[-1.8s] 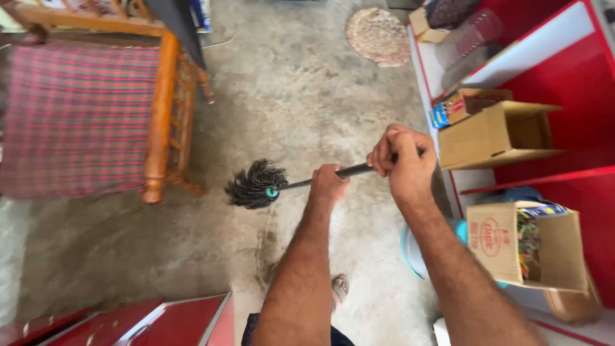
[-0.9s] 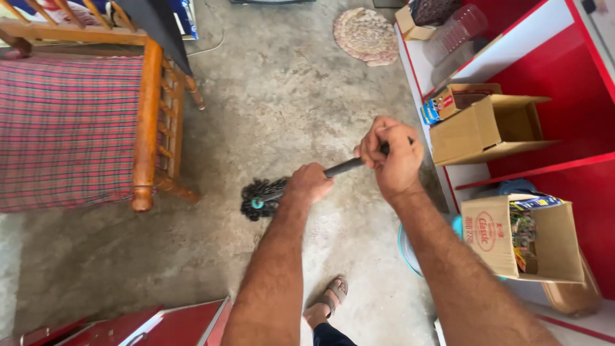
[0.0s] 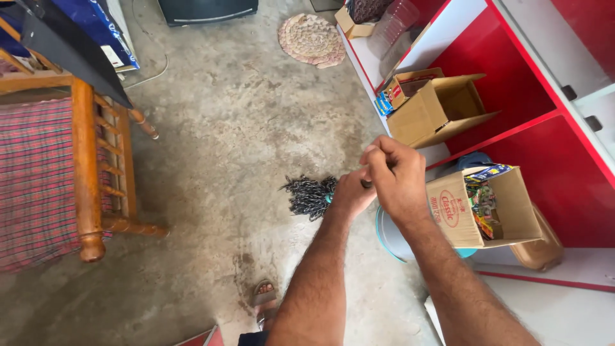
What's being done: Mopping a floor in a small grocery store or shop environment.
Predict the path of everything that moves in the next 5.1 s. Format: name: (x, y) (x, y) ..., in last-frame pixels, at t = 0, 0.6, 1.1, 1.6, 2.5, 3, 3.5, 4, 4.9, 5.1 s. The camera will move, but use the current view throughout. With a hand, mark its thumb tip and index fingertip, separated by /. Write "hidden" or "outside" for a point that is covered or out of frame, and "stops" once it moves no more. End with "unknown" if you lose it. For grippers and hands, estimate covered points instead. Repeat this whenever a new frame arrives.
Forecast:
string mop with black handle: (318, 197) (306, 191) (326, 203) (351, 220) (345, 210) (336, 216) (339, 221) (346, 228) (356, 225) (358, 223)
left hand: (386, 181)/(378, 176) (370, 184)/(363, 180) (381, 192)/(381, 187) (394, 199)/(393, 194) (373, 192)/(376, 195) (360, 192)/(368, 195) (382, 206)/(380, 209) (393, 218)/(390, 207) (403, 216)/(399, 203) (402, 215)/(397, 203)
right hand: (374, 147)/(367, 161) (339, 150)/(339, 171) (356, 172)/(356, 190) (387, 188)/(387, 206) (386, 191)/(388, 209) (373, 202)/(373, 210) (380, 211)/(380, 223) (391, 217)/(388, 225) (407, 216)/(405, 222) (409, 215)/(406, 221)

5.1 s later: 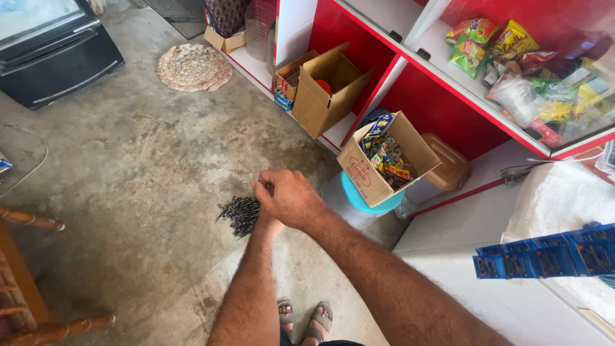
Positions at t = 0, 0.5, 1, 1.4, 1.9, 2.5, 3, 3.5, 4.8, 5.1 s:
string mop with black handle: (243, 214) (245, 213) (235, 207) (224, 202) (224, 205) (239, 205) (253, 203) (266, 206) (257, 205) (248, 204)
left hand: (295, 190)/(290, 182) (296, 189)/(293, 182) (287, 182)/(285, 178) (279, 181)/(275, 182) (283, 186)/(277, 179) (288, 190)/(285, 187) (283, 179)/(289, 178) (307, 178)/(293, 164) (303, 183)/(296, 178) (297, 181)/(290, 171)
right hand: (255, 186)/(262, 192) (258, 183)/(262, 191) (243, 173)/(252, 185) (224, 167)/(236, 184) (227, 169)/(240, 184) (243, 174)/(253, 188) (260, 170)/(268, 181) (277, 164)/(283, 176) (267, 169)/(278, 181) (261, 167)/(270, 179)

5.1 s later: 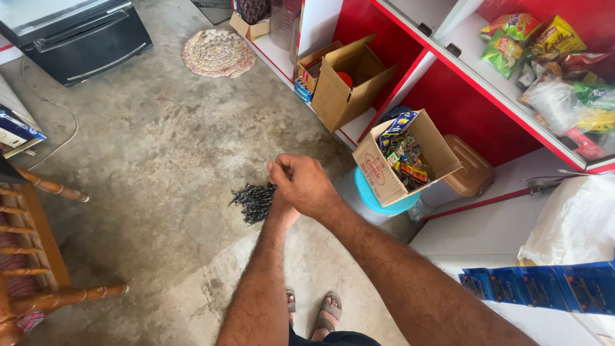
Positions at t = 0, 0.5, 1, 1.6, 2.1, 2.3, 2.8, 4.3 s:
string mop with black handle: (257, 202) (251, 200) (250, 200) (262, 205) (280, 209) (282, 210) (280, 196) (303, 138)
left hand: (308, 180)/(302, 169) (308, 180)/(304, 169) (309, 180)/(305, 169) (315, 187)/(310, 179) (324, 195)/(323, 190) (330, 197)/(327, 198) (308, 182)/(312, 182) (363, 124)/(356, 134)
right hand: (270, 168)/(278, 179) (263, 162)/(272, 176) (264, 161)/(273, 174) (276, 173)/(282, 185) (299, 192)/(305, 201) (300, 191)/(306, 201) (306, 170)/(317, 186) (387, 63)/(381, 82)

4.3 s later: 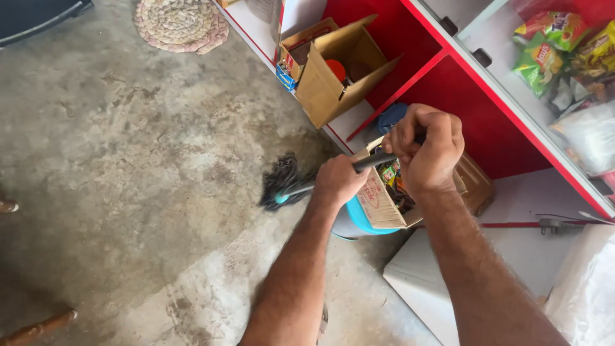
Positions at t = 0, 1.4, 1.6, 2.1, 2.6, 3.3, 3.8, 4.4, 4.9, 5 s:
string mop with black handle: (286, 193) (240, 245) (229, 257) (237, 263) (238, 274) (228, 291) (170, 338) outside outside outside
left hand: (370, 164)/(358, 174) (306, 194)/(297, 204) (297, 200)/(289, 211) (299, 209)/(291, 227) (300, 215)/(293, 231) (296, 225)/(289, 237) (281, 251)/(276, 253) outside (299, 309)/(294, 305) (307, 300)/(298, 305)
right hand: (427, 116)/(414, 145) (329, 133)/(329, 163) (310, 148)/(311, 178) (309, 178)/(312, 209) (314, 198)/(317, 227) (308, 216)/(310, 247) (277, 270)/(292, 300) outside outside outside

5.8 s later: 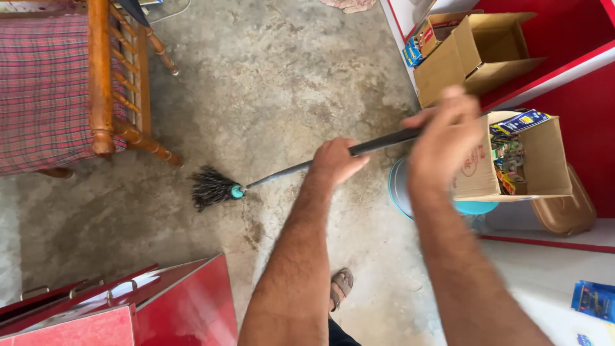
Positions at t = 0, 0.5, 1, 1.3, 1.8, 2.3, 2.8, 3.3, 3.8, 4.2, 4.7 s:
string mop with black handle: (240, 190) (241, 190) (157, 246) (181, 238) (236, 237) (233, 269) (217, 295) (367, 285) (282, 322) outside (438, 320)
left hand: (366, 159)/(359, 158) (329, 155)/(327, 155) (246, 200)/(238, 208) (260, 195)/(249, 203) (289, 211)/(280, 219) (289, 240)/(281, 246) (296, 261)/(290, 269) (420, 292)/(407, 290) (371, 305)/(367, 298) (355, 306)/(353, 309) (498, 329)/(490, 319)
right hand: (452, 91)/(438, 100) (366, 87)/(353, 116) (249, 170)/(256, 196) (264, 152)/(273, 183) (290, 219)/(295, 243) (312, 264)/(319, 292) (328, 300)/(330, 330) outside outside outside outside

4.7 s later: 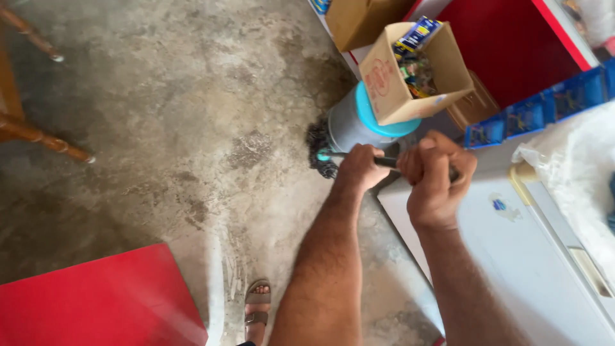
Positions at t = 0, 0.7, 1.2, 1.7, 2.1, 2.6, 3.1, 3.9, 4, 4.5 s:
string mop with black handle: (325, 155) (143, 247) (264, 194) (175, 249) (241, 212) (308, 207) (205, 248) (202, 276) (203, 277) (240, 305)
left hand: (390, 164)/(384, 162) (259, 201)/(260, 204) (320, 164)/(320, 166) (268, 204)/(263, 210) (300, 171)/(300, 177) (264, 168)/(272, 182) (268, 205)/(266, 218) (264, 236)/(264, 232) (268, 236)/(265, 230) (355, 194)/(339, 182)
right hand: (426, 145)/(423, 175) (313, 152)/(315, 180) (291, 171)/(297, 190) (316, 143)/(314, 174) (289, 146)/(292, 183) (217, 168)/(242, 204) (296, 173)/(292, 211) (267, 232)/(275, 266) (283, 226)/(288, 261) (325, 188)/(338, 221)

